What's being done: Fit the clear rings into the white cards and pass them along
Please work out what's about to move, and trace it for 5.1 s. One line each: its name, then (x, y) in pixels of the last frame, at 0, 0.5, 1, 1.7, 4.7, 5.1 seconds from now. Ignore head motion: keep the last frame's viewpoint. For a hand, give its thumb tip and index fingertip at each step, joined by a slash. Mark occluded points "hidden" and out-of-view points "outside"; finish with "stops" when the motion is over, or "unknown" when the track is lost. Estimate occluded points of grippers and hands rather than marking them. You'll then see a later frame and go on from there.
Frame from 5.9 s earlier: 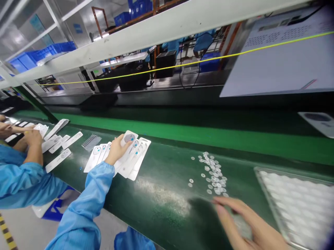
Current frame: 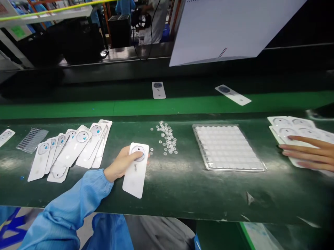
white card with round camera panel: (136, 170) (136, 172) (137, 173) (142, 174) hidden (327, 138)
white card with round camera panel: (76, 147) (76, 147) (76, 147) (76, 147) (76, 145) (158, 181)
left hand: (145, 153)/(144, 151) (145, 159)/(145, 150) (145, 160)/(144, 151) (144, 162)/(148, 153) (91, 141)/(90, 135) (161, 162)/(164, 168)

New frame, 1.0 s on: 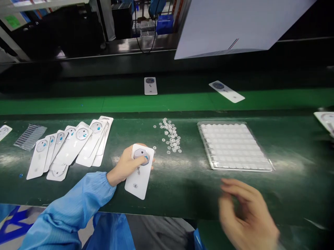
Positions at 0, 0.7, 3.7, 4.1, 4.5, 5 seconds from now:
white card with round camera panel: (139, 172) (144, 173) hidden outside stops
white card with round camera panel: (76, 144) (76, 144) (75, 144) (163, 183) (161, 181) (159, 177)
left hand: (149, 160)/(147, 150) (147, 161)/(151, 152) (92, 139)/(90, 132) (166, 162)/(168, 168) (157, 164)/(161, 160) (154, 164)/(161, 160)
right hand: (213, 187)/(212, 185) (153, 160)/(148, 158) unknown

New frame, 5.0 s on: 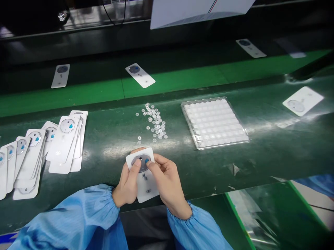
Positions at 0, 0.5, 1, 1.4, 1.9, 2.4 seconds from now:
left hand: (138, 159)/(146, 152) (138, 160)/(147, 153) (139, 161)/(148, 154) (139, 159)/(149, 151) (139, 156)/(146, 152) (142, 153)/(149, 157)
right hand: (145, 163)/(140, 163) (145, 162)/(141, 165) (144, 163)/(142, 167) (155, 164)/(147, 160) (156, 162)/(151, 163) (199, 170)/(195, 172)

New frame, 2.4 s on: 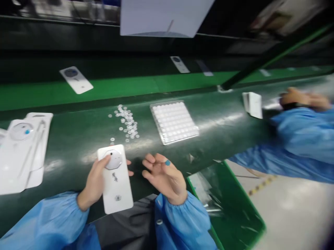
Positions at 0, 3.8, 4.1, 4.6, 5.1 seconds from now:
white card with round camera panel: (115, 178) (226, 112) stops
white card with round camera panel: (15, 153) (15, 153) (15, 153) (15, 153) (26, 133)
right hand: (163, 163)/(163, 166) (247, 171)/(222, 170) (186, 159)/(177, 159) unknown

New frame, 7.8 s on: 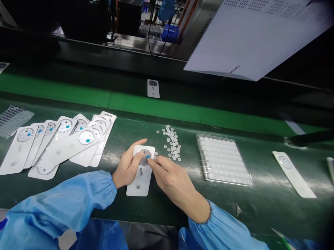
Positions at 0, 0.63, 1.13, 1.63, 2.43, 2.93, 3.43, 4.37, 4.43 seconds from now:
white card with round camera panel: (140, 171) (142, 172) (142, 172) (145, 168) (150, 166) (125, 75) stops
left hand: (142, 151)/(146, 141) (143, 153)/(146, 142) (144, 149)/(143, 139) (144, 145)/(137, 134) (150, 155)/(145, 145) (150, 159)/(155, 157) (159, 173)/(161, 168) (156, 170)/(155, 148) (157, 170)/(152, 143)
right hand: (155, 162)/(147, 161) (153, 160)/(149, 159) (171, 161)/(170, 167) outside (180, 230)/(177, 213) (182, 212)/(176, 215) (164, 168)/(161, 181) (160, 167)/(158, 171) (159, 166)/(157, 170)

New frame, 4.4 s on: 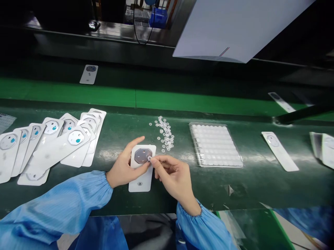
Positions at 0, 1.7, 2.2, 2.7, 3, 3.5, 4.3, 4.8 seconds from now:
white card with round camera panel: (89, 74) (89, 74) (25, 68) (26, 21) (148, 150) (139, 165) stops
left hand: (150, 164)/(143, 138) (82, 62)/(69, 57) (54, 78)/(44, 74) (70, 76)/(67, 76) (145, 157)/(143, 144) (146, 150)/(138, 146) (145, 156)/(146, 152) (144, 156)/(147, 149)

